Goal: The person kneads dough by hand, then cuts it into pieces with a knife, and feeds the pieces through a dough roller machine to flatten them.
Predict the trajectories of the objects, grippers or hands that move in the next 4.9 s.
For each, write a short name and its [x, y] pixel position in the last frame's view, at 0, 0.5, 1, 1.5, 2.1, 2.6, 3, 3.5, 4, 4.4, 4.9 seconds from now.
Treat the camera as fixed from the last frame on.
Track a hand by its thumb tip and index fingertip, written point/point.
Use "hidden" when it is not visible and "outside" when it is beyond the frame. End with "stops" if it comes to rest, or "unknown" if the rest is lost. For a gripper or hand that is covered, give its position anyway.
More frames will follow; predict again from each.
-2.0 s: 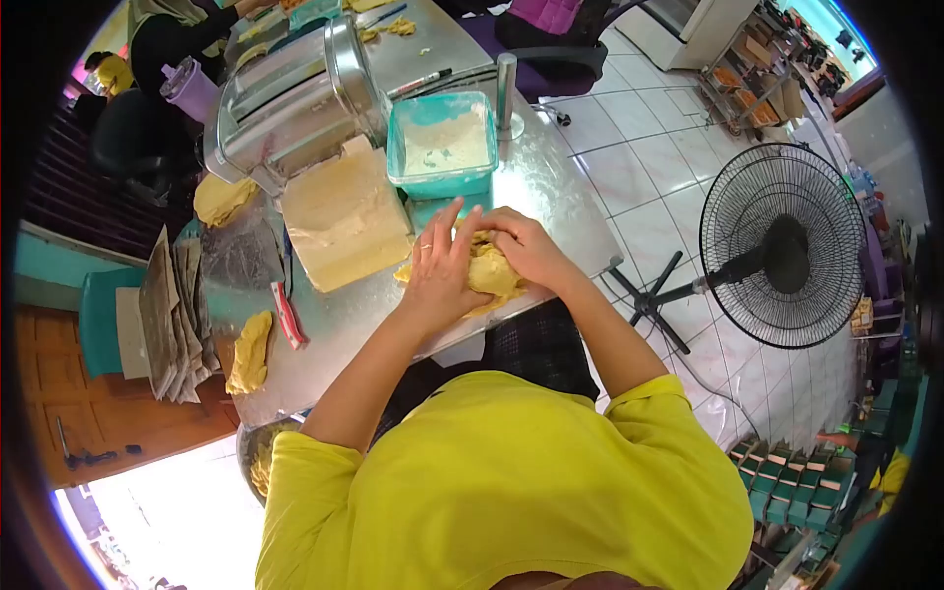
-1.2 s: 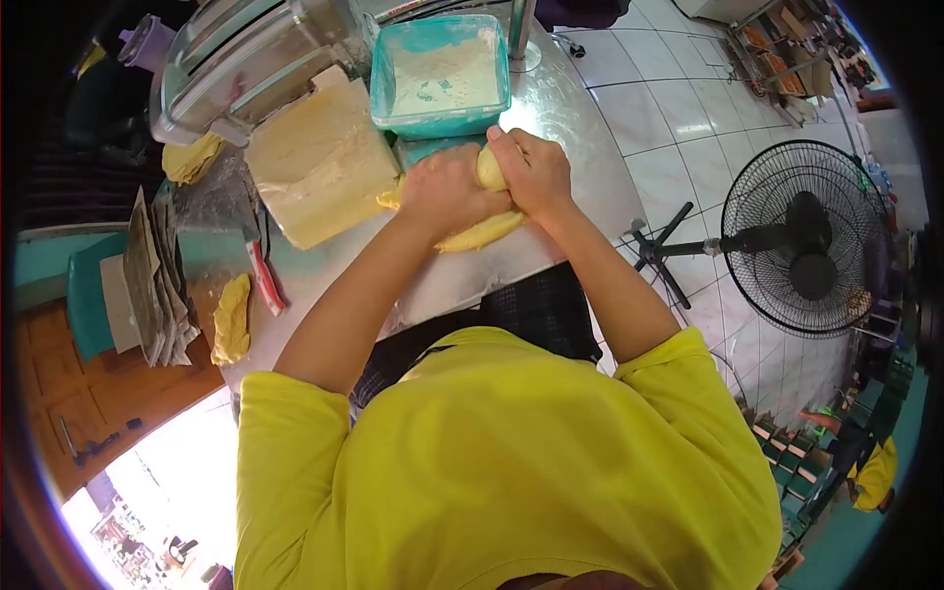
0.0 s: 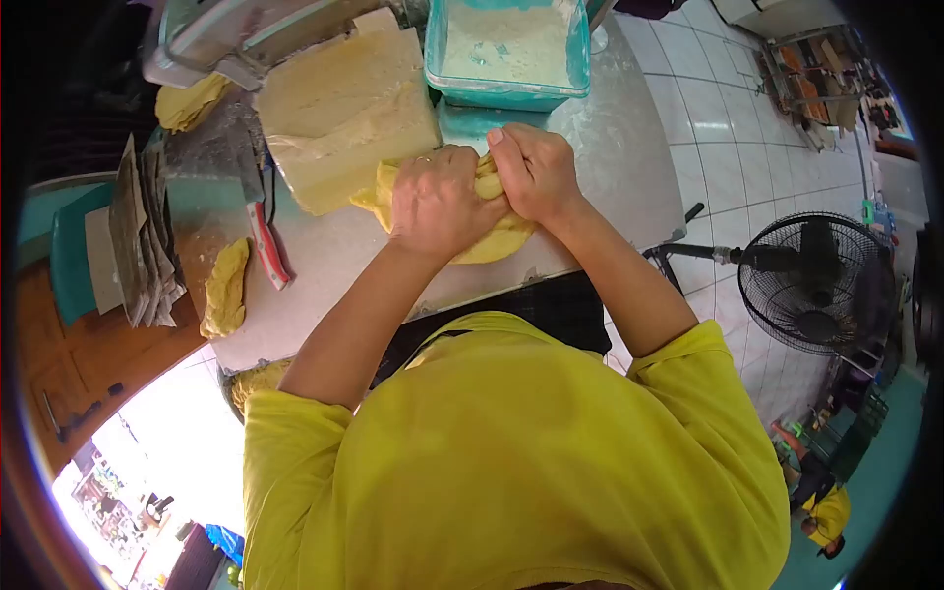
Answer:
yellow dough lump: [465, 204] [482, 281] [481, 205] [498, 235] [490, 185] [494, 235] [489, 207] [487, 192] [510, 239] [512, 225] [497, 236]
left hand: [505, 188]/[471, 180] [512, 299]/[489, 224] [509, 210]/[501, 173] [517, 240]/[508, 165] [491, 172]/[498, 141] [513, 261]/[509, 180] [514, 232]/[516, 198] [499, 210]/[459, 156] [514, 281]/[471, 173] [517, 242]/[506, 194] [504, 222]/[484, 171]
right hand: [492, 139]/[505, 159] [542, 285]/[539, 270] [503, 151]/[515, 167] [543, 225]/[542, 190] [531, 175]/[528, 151] [545, 257]/[544, 211] [504, 190]/[528, 191] [513, 140]/[533, 159] [534, 251]/[548, 245] [510, 189]/[523, 191] [503, 159]/[512, 178]

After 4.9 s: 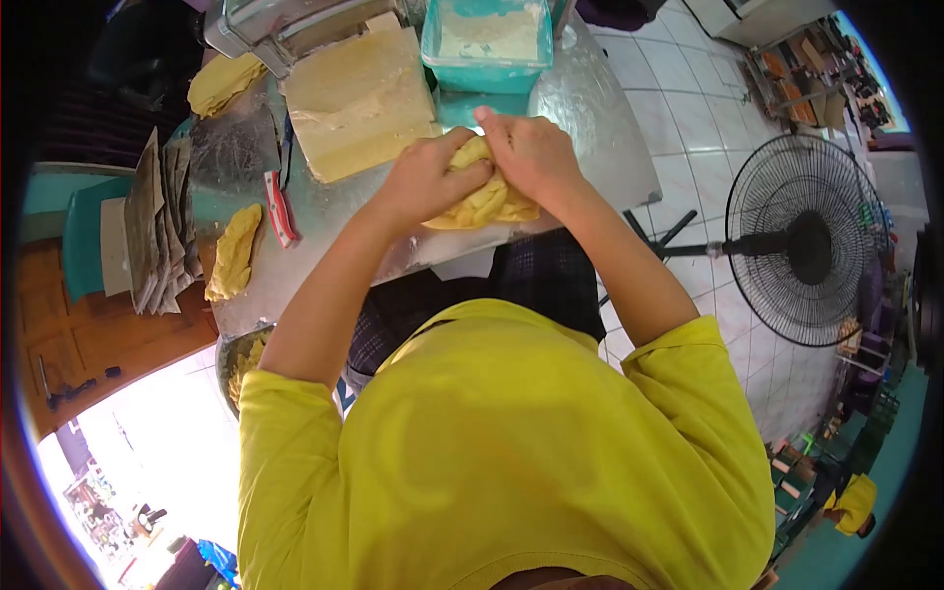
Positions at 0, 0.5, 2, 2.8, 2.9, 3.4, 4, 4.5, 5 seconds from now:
yellow dough lump: [481, 186] [482, 177] [478, 170] [476, 183] [474, 176] [473, 171] [482, 159] [481, 150] [487, 146]
left hand: [485, 170]/[469, 135] [482, 208]/[473, 147] [457, 171]/[467, 134] [457, 201]/[460, 164] [455, 190]/[458, 160] [457, 177]/[454, 132] [492, 157]/[481, 140] [496, 145]/[480, 121] [512, 166]/[495, 125]
right hand: [481, 114]/[493, 141] [465, 191]/[488, 149] [493, 172]/[479, 140] [477, 207]/[475, 154] [473, 196]/[478, 152] [475, 174]/[470, 124] [484, 125]/[496, 130] [490, 102]/[503, 118] [498, 126]/[507, 93]

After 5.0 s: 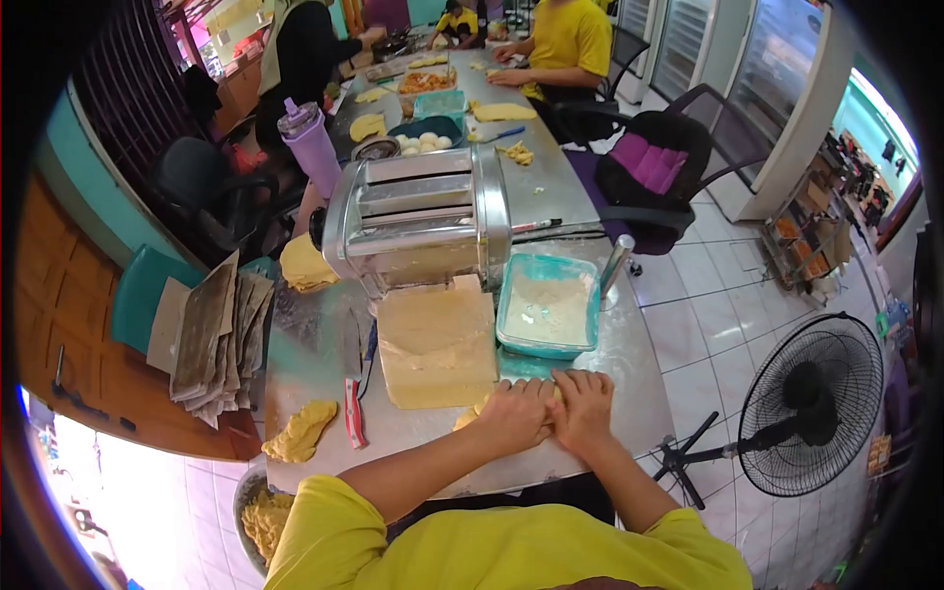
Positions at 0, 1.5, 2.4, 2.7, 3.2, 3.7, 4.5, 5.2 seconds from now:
yellow dough lump: [538, 409] [566, 398] [545, 437] [550, 407] [546, 434] [549, 404] [544, 440] [528, 428]
left hand: [555, 424]/[546, 390] [579, 409]/[564, 385] [546, 455]/[549, 412] [558, 419]/[542, 397] [551, 456]/[546, 405] [553, 413]/[539, 392] [541, 459]/[542, 421] [550, 465]/[552, 428]
right hand: [549, 396]/[559, 367] [573, 378]/[581, 384] [556, 439]/[567, 420] [557, 382]/[569, 387] [562, 416]/[569, 417] [552, 379]/[563, 389] [548, 445]/[561, 427] [565, 435]/[563, 417]

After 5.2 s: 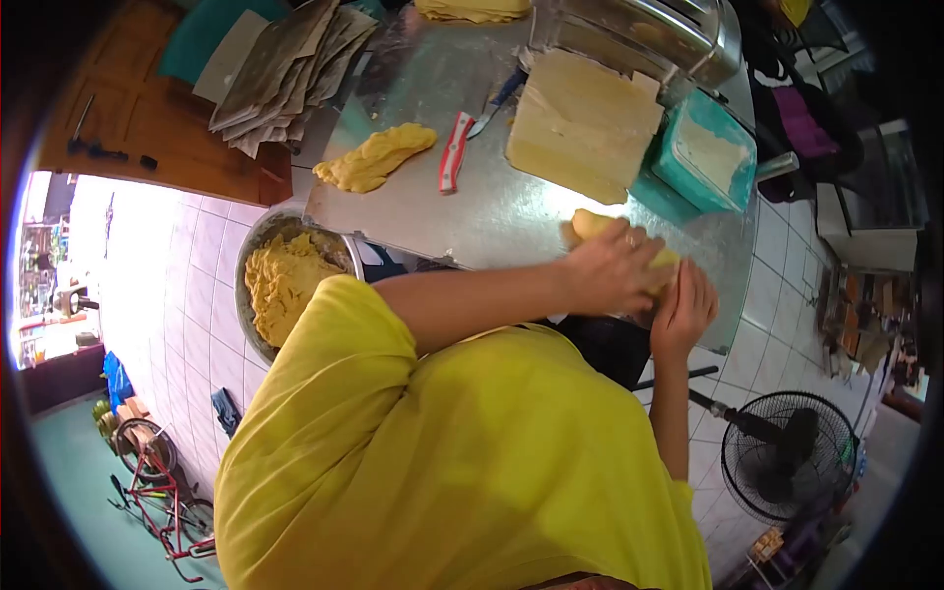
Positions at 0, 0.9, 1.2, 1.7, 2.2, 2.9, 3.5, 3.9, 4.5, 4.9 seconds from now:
yellow dough lump: [643, 254] [660, 251] [661, 251] [661, 249] [673, 247] [661, 249] [667, 283] [673, 249] [664, 282] [668, 261]
left hand: [643, 305]/[669, 267] [665, 275]/[665, 242] [661, 277]/[678, 244] [666, 272]/[671, 238] [677, 258]/[684, 229] [675, 250]/[663, 215] [665, 292]/[670, 275] [687, 246]/[680, 232] [666, 304]/[663, 275] [687, 275]/[670, 253]
right hand: [674, 282]/[680, 263] [693, 236]/[691, 250] [698, 242]/[693, 253] [691, 220]/[687, 243] [695, 210]/[689, 227] [694, 214]/[691, 214] [688, 286]/[686, 295] [705, 227]/[701, 231] [684, 271]/[679, 278] [710, 226]/[698, 245]

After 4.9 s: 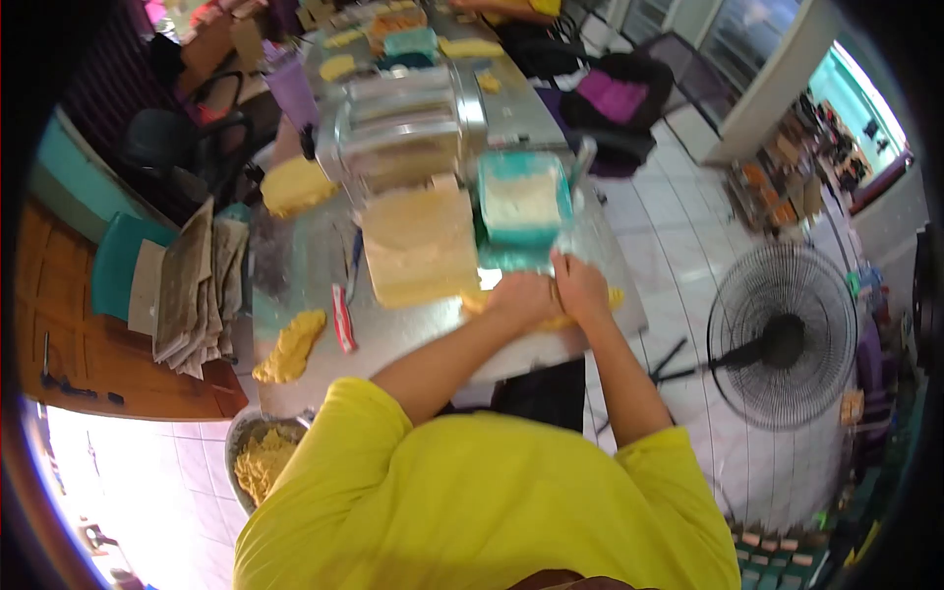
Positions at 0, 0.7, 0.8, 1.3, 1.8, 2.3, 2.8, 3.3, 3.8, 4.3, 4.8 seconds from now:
yellow dough lump: [540, 304] [507, 318] [504, 314] [501, 322] [507, 307] [508, 321] [516, 312] [507, 306] [453, 347] [452, 313] [438, 351]
left hand: [560, 303]/[539, 296] [555, 323]/[550, 309] [553, 316]/[546, 303] [548, 348]/[544, 311] [546, 309]/[541, 296] [546, 321]/[533, 306] [524, 326]/[517, 305] [506, 328]/[489, 289] [453, 367]/[450, 330] [455, 313]/[436, 307] [438, 375]/[423, 335]
right hand: [552, 254]/[560, 272] [568, 287]/[561, 275] [562, 280]/[553, 279] [565, 294]/[567, 308] [549, 281]/[556, 293] [544, 290]/[554, 302] [528, 294]/[535, 291] [530, 270]/[538, 285] [449, 359]/[454, 331] [449, 291]/[463, 298] [450, 368]/[459, 338]

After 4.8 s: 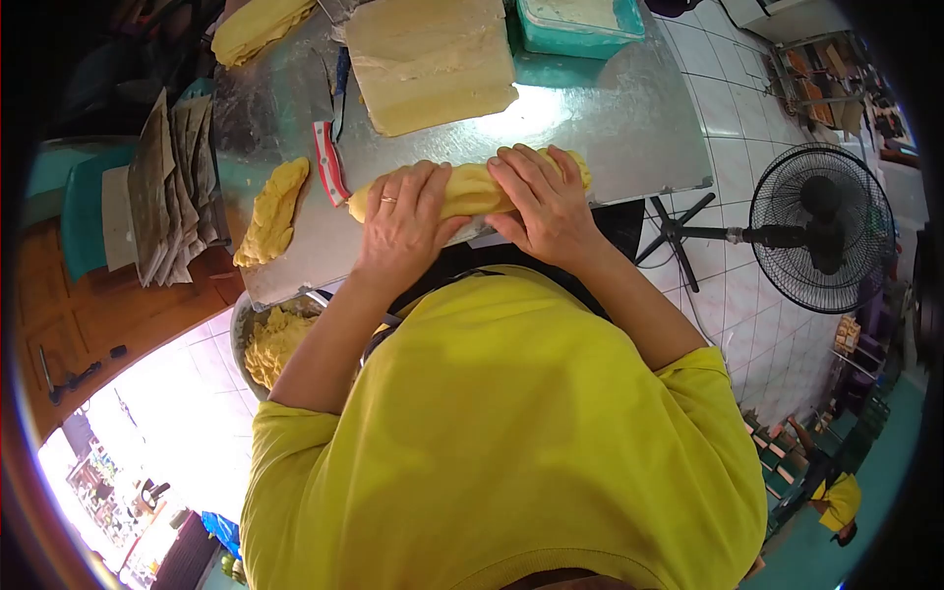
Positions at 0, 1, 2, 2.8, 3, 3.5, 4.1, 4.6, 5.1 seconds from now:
yellow dough lump: [469, 189] [466, 193] [472, 184] [483, 175] [483, 165] [467, 152] [482, 161] [482, 149] [486, 182]
left hand: [468, 221]/[447, 169] [478, 221]/[469, 168] [482, 216]/[465, 163] [483, 208]/[479, 153] [516, 186]/[511, 123] [539, 142]/[514, 118] [501, 181]/[493, 131] [513, 159]/[472, 134] [498, 210]/[474, 148]
right hand: [487, 212]/[499, 171] [466, 220]/[473, 175] [478, 196]/[493, 165] [505, 170]/[518, 132] [636, 101]/[602, 88] [520, 84]/[536, 112] [516, 157]/[536, 131] [512, 120]/[538, 125] [492, 170]/[506, 147]

